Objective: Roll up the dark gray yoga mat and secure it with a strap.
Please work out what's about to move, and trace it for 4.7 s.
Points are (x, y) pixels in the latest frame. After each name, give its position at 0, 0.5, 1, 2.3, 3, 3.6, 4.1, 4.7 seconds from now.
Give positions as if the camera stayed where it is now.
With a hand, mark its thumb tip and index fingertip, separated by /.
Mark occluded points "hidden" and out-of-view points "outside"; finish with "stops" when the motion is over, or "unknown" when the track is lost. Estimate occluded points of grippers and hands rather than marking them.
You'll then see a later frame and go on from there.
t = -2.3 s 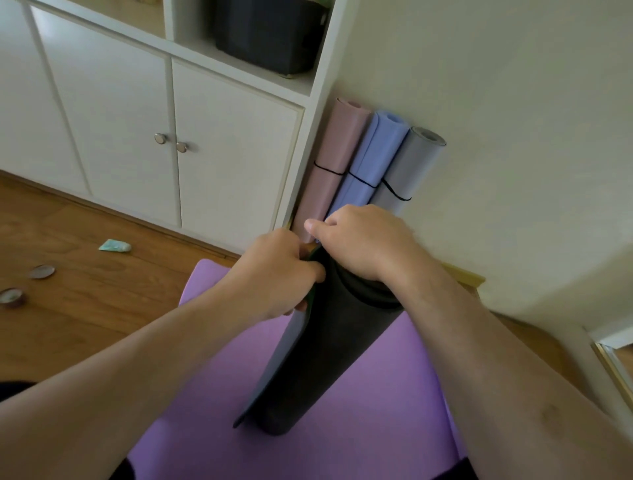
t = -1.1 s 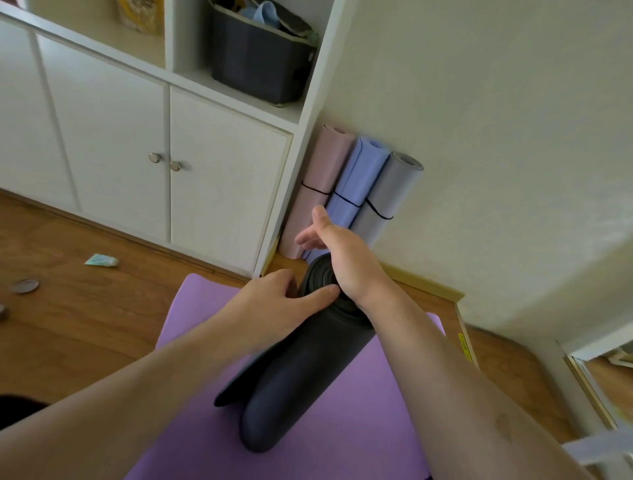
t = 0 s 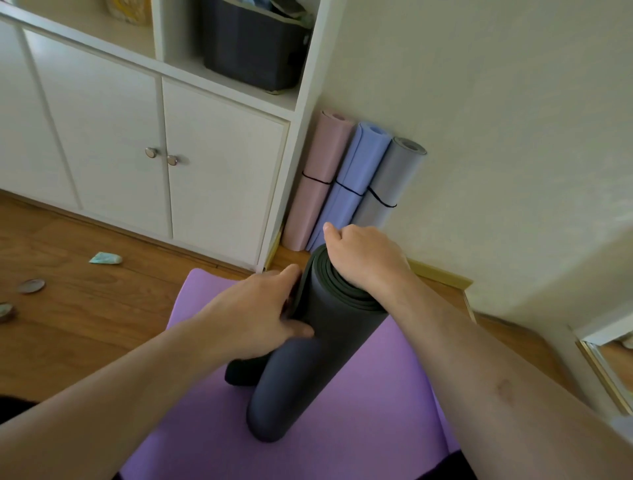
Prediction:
dark gray yoga mat with green underside: (309, 351) (307, 345) (314, 355) (297, 351) (310, 357) (334, 354) (455, 348) outside
left hand: (315, 326)/(303, 290) (297, 283)/(295, 288) (339, 327)/(312, 303) (274, 284)/(273, 289) (347, 340)/(308, 284) (361, 356)/(335, 277) (494, 390)/(475, 285) outside
right hand: (330, 220)/(340, 259) (341, 213)/(348, 246) (347, 221)/(351, 237) (323, 260)/(331, 252) (304, 241)/(314, 217) (348, 319)/(361, 243) (481, 322)/(501, 291) outside

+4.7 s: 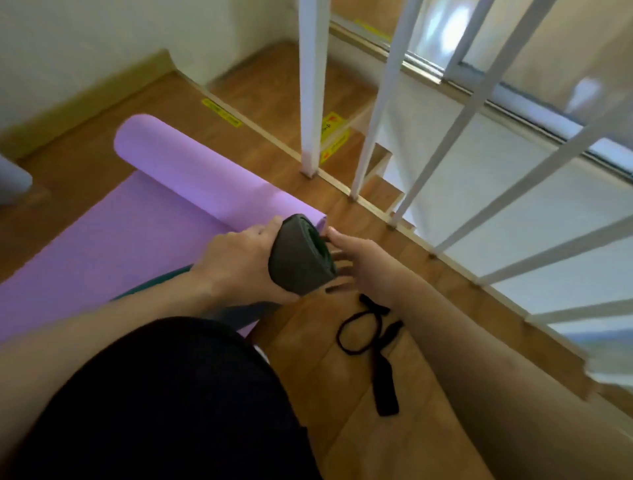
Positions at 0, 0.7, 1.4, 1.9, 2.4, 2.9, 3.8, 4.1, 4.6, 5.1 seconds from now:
dark gray yoga mat with green underside: (259, 295) (238, 279) outside outside outside outside outside outside outside outside
wide black strap: (380, 351) (390, 327) hidden outside outside outside outside outside outside outside
left hand: (308, 297)/(290, 228) (284, 278)/(267, 205) unknown
right hand: (319, 237)/(321, 248) (385, 277)/(392, 277) unknown

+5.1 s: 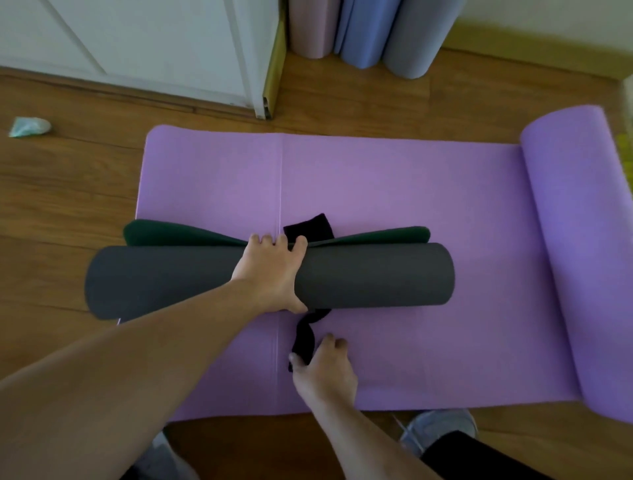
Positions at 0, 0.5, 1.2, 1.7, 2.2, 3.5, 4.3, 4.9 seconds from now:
dark gray yoga mat with green underside: (271, 277) (271, 280) (271, 279) (262, 282) (270, 283) (268, 280) (270, 286) (261, 287)
wide black strap: (311, 319) (310, 320) (316, 320) (321, 323) (323, 324) (315, 272) (320, 306) (317, 303)
left hand: (306, 311)/(299, 238) (306, 314)/(297, 238) (308, 312)/(297, 239) (308, 314)/(297, 241) (305, 305)/(297, 242) (293, 297)/(294, 246) (314, 306)/(294, 249) (309, 321)/(291, 253)
right hand: (295, 352)/(323, 339) (299, 374)/(321, 337) (303, 371)/(308, 361) (361, 409)/(378, 420) (309, 244)/(300, 197) (311, 344)/(305, 301) (320, 366)/(345, 359) (292, 395)/(296, 341)

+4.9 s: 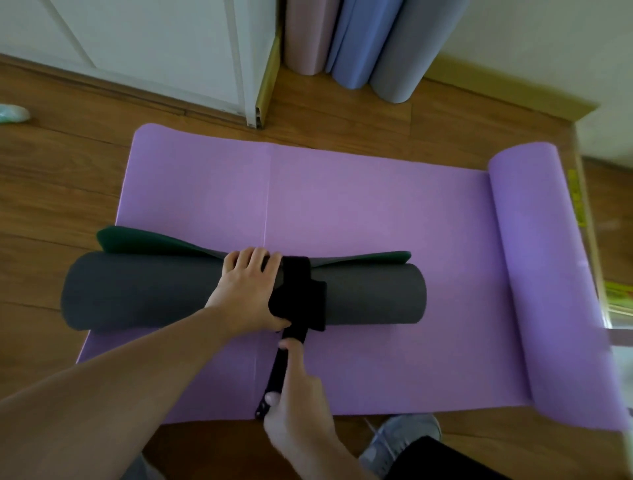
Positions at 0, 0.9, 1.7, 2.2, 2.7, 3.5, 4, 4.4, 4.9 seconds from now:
dark gray yoga mat with green underside: (245, 291) (249, 288) (252, 298) (253, 303) (253, 300) (260, 236) (375, 116) outside outside
wide black strap: (299, 309) (300, 298) (301, 301) (300, 311) (299, 307) (317, 237) (399, 131) outside outside
left hand: (291, 326)/(276, 259) (292, 322)/(277, 259) (283, 338)/(268, 270) (284, 346)/(269, 277) (268, 350)/(264, 273) (243, 294)/(244, 197) (286, 347)/outside unknown
right hand: (270, 397)/(277, 345) (278, 356)/(282, 346) (288, 251)/(301, 253) (302, 255)/(297, 242) (295, 297)/(306, 251) (420, 228)/(479, 146) unknown

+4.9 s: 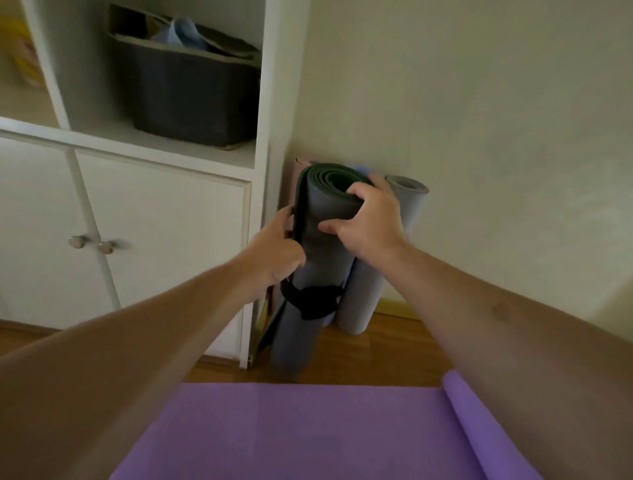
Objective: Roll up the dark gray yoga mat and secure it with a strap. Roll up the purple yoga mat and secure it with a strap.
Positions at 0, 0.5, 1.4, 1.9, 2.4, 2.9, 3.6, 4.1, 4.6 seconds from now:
dark gray yoga mat with green underside: (316, 272) (302, 253) stops
wide black strap: (314, 300) (306, 270) stops
purple yoga mat: (326, 440) (326, 440) (326, 440) (326, 440) outside outside outside (351, 393) outside
left hand: (304, 267)/(305, 212) (295, 243)/(282, 204) (264, 324)/(270, 306) outside outside outside outside outside outside
right hand: (317, 225)/(339, 202) (302, 205)/(316, 175) (326, 299)/(328, 301) outside outside outside outside (577, 464)/(530, 410) outside

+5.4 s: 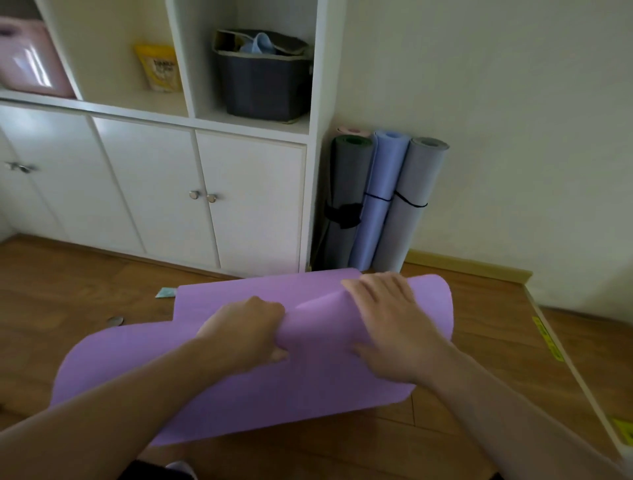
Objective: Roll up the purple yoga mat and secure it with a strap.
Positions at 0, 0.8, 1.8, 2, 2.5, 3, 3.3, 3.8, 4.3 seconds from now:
purple yoga mat: (277, 351) (276, 352) (273, 357) (274, 355) (274, 362) (275, 364) (275, 364) (275, 368) (276, 361)
left hand: (288, 349)/(275, 322) (275, 373)/(257, 349) (262, 357)/(244, 351) (262, 346)/(247, 342) (275, 373)/(248, 365) (261, 377)/(247, 377) (263, 369)/(248, 374) (275, 399)/(249, 383) (273, 372)/(258, 367)
right hand: (346, 345)/(347, 282) (311, 362)/(318, 317) (308, 343)/(325, 343) (310, 333)/(326, 337) (303, 371)/(332, 353) (310, 369)/(326, 369) (308, 363)/(321, 368) (307, 397)/(318, 362) (308, 365)/(315, 361)

